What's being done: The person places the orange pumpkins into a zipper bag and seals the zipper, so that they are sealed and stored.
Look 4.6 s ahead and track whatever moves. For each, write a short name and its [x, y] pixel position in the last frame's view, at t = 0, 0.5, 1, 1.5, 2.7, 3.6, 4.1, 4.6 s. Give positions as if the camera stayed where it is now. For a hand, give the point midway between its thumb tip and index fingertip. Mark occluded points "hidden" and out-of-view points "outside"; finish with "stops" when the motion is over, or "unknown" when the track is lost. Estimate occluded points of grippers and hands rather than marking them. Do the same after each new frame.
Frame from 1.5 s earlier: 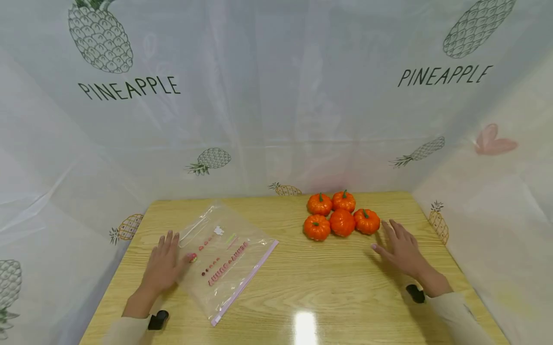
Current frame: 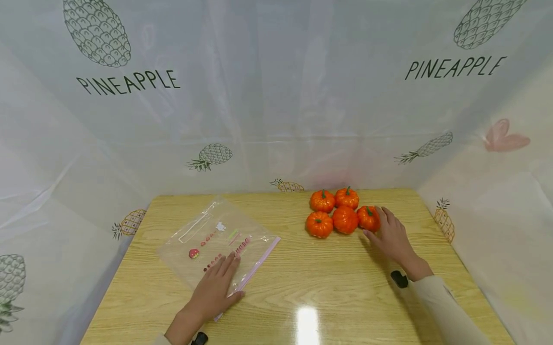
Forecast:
clear plastic zipper bag: [219, 252] [219, 252] [219, 252] [218, 250] [220, 243] stops
small orange pumpkin: [369, 218] [369, 218] [369, 218] [368, 217] [370, 225] [326, 255] [289, 264] [265, 264]
left hand: [240, 280] [237, 282] [238, 284] [237, 286] [238, 271] [243, 267] stops
right hand: [375, 222] [373, 220] [373, 220] [374, 221] [377, 227] [327, 258] [290, 269] [265, 269]

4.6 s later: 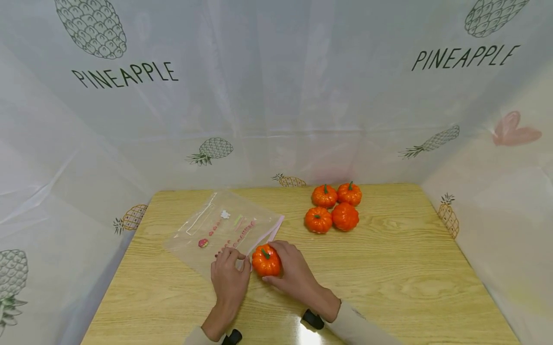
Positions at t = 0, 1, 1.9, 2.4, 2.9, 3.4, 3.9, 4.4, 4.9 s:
small orange pumpkin: [266, 261] [257, 255] [257, 255] [253, 253] [248, 253] stops
right hand: [267, 266] [257, 258] [258, 259] [256, 259] [254, 259] [292, 253] [334, 237] [351, 223] [350, 220]

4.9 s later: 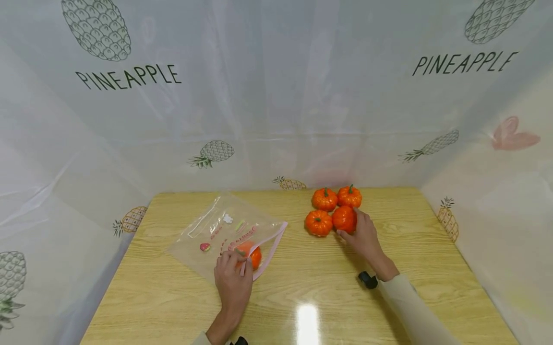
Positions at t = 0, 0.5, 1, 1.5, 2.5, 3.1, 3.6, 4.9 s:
small orange pumpkin: [249, 256] [249, 256] [249, 256] [249, 256] [249, 256] [235, 255] [225, 252] [220, 250]
small orange pumpkin: [345, 219] [348, 219] [344, 230] [307, 253] [269, 262] [262, 259] [250, 258] [247, 259]
right hand: [351, 222] [354, 222] [348, 234] [308, 258] [271, 267] [260, 264] [253, 261] [264, 267]

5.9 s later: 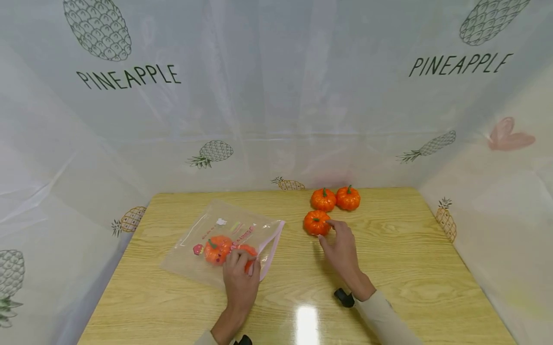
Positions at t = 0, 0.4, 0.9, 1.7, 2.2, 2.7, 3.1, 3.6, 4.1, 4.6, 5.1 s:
small orange pumpkin: [219, 249] [219, 249] [219, 249] [219, 249] [219, 249] [217, 249] [213, 246] [207, 244] [205, 244] stops
small orange pumpkin: [246, 258] [246, 258] [246, 258] [246, 258] [246, 258] [244, 258] [232, 257] [224, 259] [222, 259] [218, 262] [216, 262]
small orange pumpkin: [317, 223] [317, 223] [316, 223] [306, 234] [280, 258] [271, 261] [264, 262] [257, 261] [256, 261] [251, 261] [251, 260]
right hand: [326, 232] [328, 230] [324, 229] [312, 237] [285, 264] [272, 268] [264, 268] [256, 265] [262, 267] [259, 272] [272, 264]

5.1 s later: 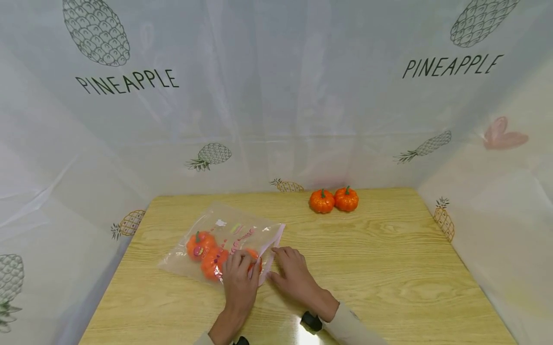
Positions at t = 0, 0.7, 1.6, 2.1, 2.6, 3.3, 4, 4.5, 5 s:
small orange pumpkin: [346, 199] [346, 199] [346, 199] [344, 199] [345, 199] [350, 217] [308, 246] [286, 254] [275, 255]
right hand: [271, 265] [324, 235] [353, 204] [351, 200] [352, 200] [358, 218] [313, 249] [290, 258] [279, 259]

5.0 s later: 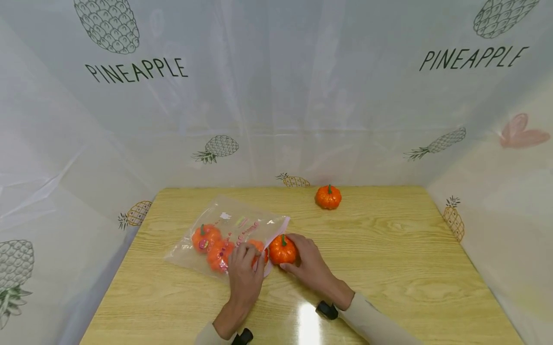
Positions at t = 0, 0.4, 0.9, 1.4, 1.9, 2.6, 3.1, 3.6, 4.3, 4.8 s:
small orange pumpkin: [206, 239] [206, 239] [201, 241] [201, 243] [200, 245] [200, 248] [200, 246] [201, 246] [203, 247] [207, 245]
small orange pumpkin: [255, 253] [254, 251] [250, 252] [248, 250] stops
small orange pumpkin: [283, 250] [279, 246] [277, 246] [273, 245] [273, 240] [273, 236] [271, 234] [272, 234] [271, 231] [275, 231]
left hand: [263, 259] [262, 259] [260, 257] [259, 255] [261, 259] [265, 260] [267, 260] [270, 260] [273, 259] [275, 259]
right hand: [285, 254] [281, 247] [278, 248] [276, 247] [276, 241] [276, 239] [276, 240] [277, 241] [280, 236] [283, 237]

